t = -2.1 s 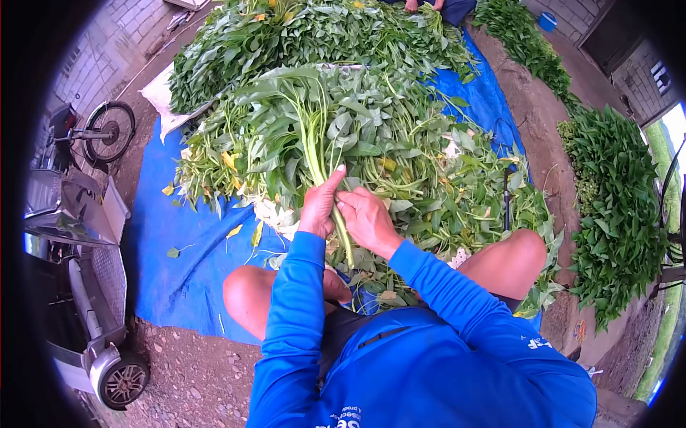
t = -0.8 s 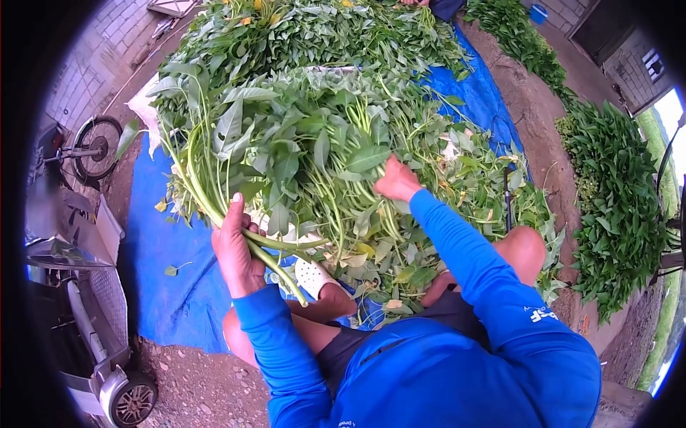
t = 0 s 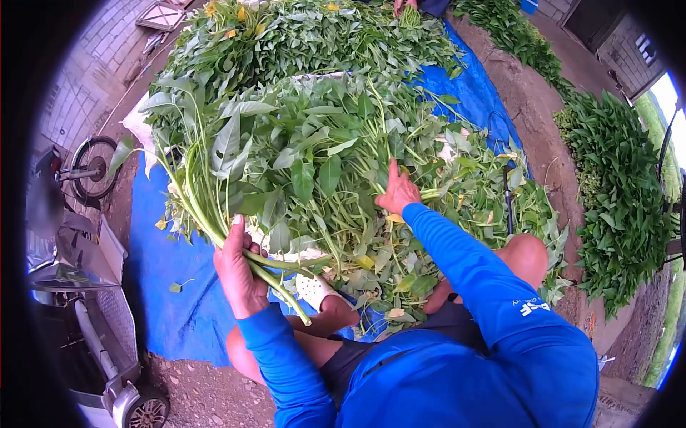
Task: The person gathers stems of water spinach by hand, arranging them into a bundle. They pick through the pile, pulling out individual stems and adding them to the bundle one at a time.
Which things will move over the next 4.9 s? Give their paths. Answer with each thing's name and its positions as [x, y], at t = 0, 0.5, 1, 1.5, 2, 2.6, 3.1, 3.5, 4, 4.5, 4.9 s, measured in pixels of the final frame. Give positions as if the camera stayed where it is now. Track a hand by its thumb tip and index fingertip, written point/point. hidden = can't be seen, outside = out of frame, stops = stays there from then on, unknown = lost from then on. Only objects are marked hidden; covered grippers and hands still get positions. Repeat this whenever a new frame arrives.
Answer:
bundle of water spinach: [206, 193] [209, 183] [232, 169] [279, 152] [309, 163] [319, 169] [321, 189] [336, 200] [324, 195] [295, 181] [274, 187]
loose clump of water spinach: [377, 150] [390, 138] [418, 163] [404, 183] [404, 183] hidden hidden hidden hidden hidden hidden
water spinach stem: hidden hidden hidden hidden [423, 162] [481, 134] [359, 188] hidden hidden hidden hidden
long curved water spinach stem: hidden hidden hidden hidden hidden hidden hidden hidden hidden [402, 186] [378, 170]
left hand: [237, 216]/[237, 228] [241, 206]/[243, 222] [262, 193]/[259, 210] [296, 188]/[293, 209] [335, 198]/[328, 207] [352, 205]/[345, 213] [350, 210]/[359, 229] [368, 226]/[367, 230] [340, 207]/[338, 217] [314, 204]/[315, 219] [299, 213]/[297, 223]
right hand: [374, 203]/[398, 159] [408, 176]/[414, 148] [460, 171]/[445, 170] [455, 187]/[466, 180] [441, 191]/[443, 191] [495, 169]/[481, 156] [390, 252]/[384, 239] [381, 267]/[375, 258] [412, 285]/[409, 271] [401, 315]/[403, 312] [387, 215]/[386, 212]

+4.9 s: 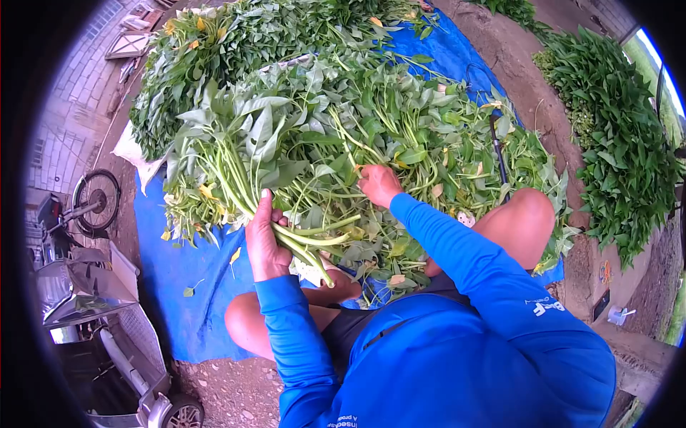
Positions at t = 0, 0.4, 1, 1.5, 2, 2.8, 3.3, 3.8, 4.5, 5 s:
bundle of water spinach: [238, 171] [237, 181] [253, 170] [288, 183] [290, 179] [293, 166] [292, 169] [294, 181] [267, 172] [258, 174]
long curved water spinach stem: [343, 137] [371, 103] [424, 32] [325, 193] [335, 185] [349, 145] [317, 177] hidden hidden hidden
left hand: [265, 191]/[266, 201] [269, 194]/[272, 205] [289, 191]/[293, 200] [331, 197]/[335, 198] [333, 202]/[337, 208] [323, 196]/[325, 208] [325, 195]/[337, 204] [323, 201]/[323, 208] [288, 194]/[287, 205] [278, 202]/[278, 216]
right hand: [364, 180]/[364, 177] [405, 103]/[393, 114] [532, 88]/[491, 72] [383, 244]/[374, 231] [337, 196]/[338, 198] [353, 162]/[359, 155] [325, 191]/[328, 193] [382, 252]/[379, 240] [409, 264]/[414, 264] [360, 256]/[361, 253]

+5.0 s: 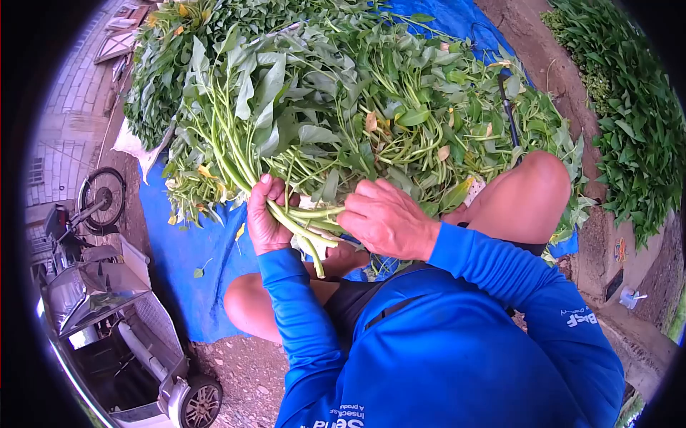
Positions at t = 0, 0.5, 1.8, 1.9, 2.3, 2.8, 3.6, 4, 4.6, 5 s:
bundle of water spinach: [238, 150] [210, 166] [282, 157] [285, 157] [236, 175] [246, 165] [251, 160] [264, 167] [180, 210] [192, 209]
water spinach stem: hidden [363, 150] [307, 157] hidden hidden hidden hidden hidden hidden hidden
water spinach stem: hidden hidden hidden hidden [315, 89] [319, 69] [265, 57] [271, 154] hidden hidden
left hand: [264, 176]/[265, 191] [232, 186]/[234, 200] [320, 176]/[331, 178] [328, 173]/[335, 178] [269, 186]/[276, 185] [286, 189]/[289, 189] [295, 180]/[300, 183] [291, 179]/[309, 174] [220, 214]/[227, 219] [228, 214]/[234, 219]
right hand: [352, 230]/[353, 227] [377, 190]/[379, 190] [341, 188]/[342, 186] [340, 189]/[340, 187] [323, 154]/[322, 150] [351, 95]/[354, 86] [316, 89]/[313, 79] [307, 173]/[309, 168] [318, 161]/[318, 159] [308, 169]/[312, 161]

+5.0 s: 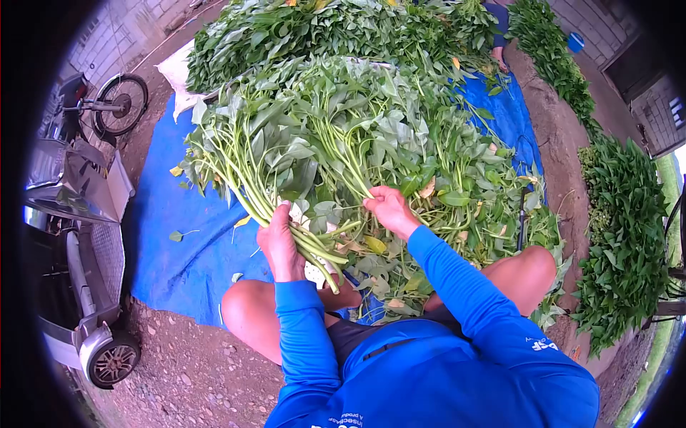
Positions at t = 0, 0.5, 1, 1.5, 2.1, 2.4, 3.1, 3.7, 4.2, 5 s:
bundle of water spinach: [249, 177] [276, 168] [311, 165] [329, 179] [361, 173] [273, 175] [273, 174] [320, 183] [317, 189] [301, 189]
water spinach stem: [348, 163] [418, 154] [397, 95] [350, 184] hidden hidden hidden hidden hidden hidden
water spinach stem: hidden hidden hidden hidden hidden hidden [391, 153] [338, 178] hidden hidden
left hand: [284, 202]/[286, 211] [311, 201]/[310, 208] [349, 204]/[342, 204] [358, 208]/[357, 212] [394, 228]/[387, 224] [307, 210]/[303, 212] [314, 207]/[310, 212] [343, 206]/[350, 203] [347, 212]/[354, 217] [330, 209]/[332, 207]
right hand: [364, 201]/[367, 195] [441, 178]/[429, 186] [427, 140]/[419, 147] [374, 229]/[372, 233] [379, 139]/[367, 142] [403, 146]/[402, 148] [418, 189]/[411, 174] [353, 201]/[353, 191] [352, 230]/[346, 208] [390, 268]/[377, 262]

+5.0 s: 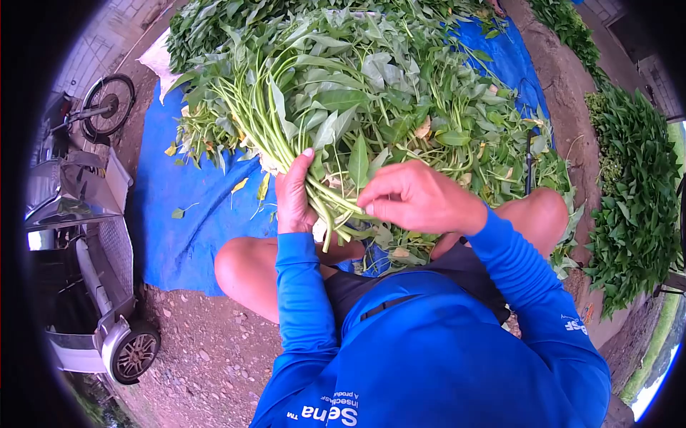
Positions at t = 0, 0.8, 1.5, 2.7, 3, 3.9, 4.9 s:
bundle of water spinach: [273, 134] [272, 128] [250, 135] [227, 139] [243, 132] [303, 137] [230, 141]
water spinach stem: hidden hidden hidden [358, 72] [378, 60] [331, 140] hidden
left hand: [310, 152]/[314, 151] [307, 140]/[310, 147] [284, 145]/[287, 148] [264, 150]/[268, 151] [283, 152]/[282, 151] [329, 154]/[337, 155] [272, 153]/[263, 151]
right hand: [374, 207]/[360, 201] [404, 225]/[396, 218] [366, 204]/[360, 188] [393, 98]/[394, 97] [408, 91]/[406, 98] [353, 173]/[355, 178] [361, 137]/[367, 132]

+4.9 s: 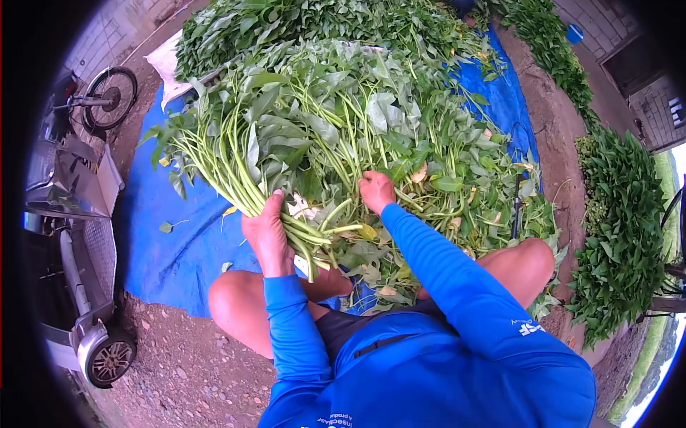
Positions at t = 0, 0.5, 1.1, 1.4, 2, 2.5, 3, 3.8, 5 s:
bundle of water spinach: [236, 171] [256, 165] [283, 159] [300, 166] [314, 181] [323, 179] [265, 164] [296, 160] [312, 174]
water spinach stem: [354, 144] [390, 118] [440, 76] [393, 107] hidden hidden hidden hidden hidden
water spinach stem: hidden hidden hidden hidden hidden hidden [376, 144] [420, 142] [340, 161]
left hand: [277, 189]/[267, 186] [294, 188]/[281, 180] [324, 186]/[310, 174] [340, 187]/[328, 177] [345, 199]/[328, 201] [355, 228]/[348, 214] [304, 197]/[299, 194] [328, 204]/[324, 195] [345, 196]/[348, 194]
right hand: [359, 177]/[365, 173] [409, 136]/[403, 132] [482, 159]/[473, 139] [421, 176]/[417, 158] [363, 233]/[359, 230] [334, 125]/[330, 128] [380, 174]/[386, 173] [448, 164]/[440, 161] [369, 208]/[371, 198]

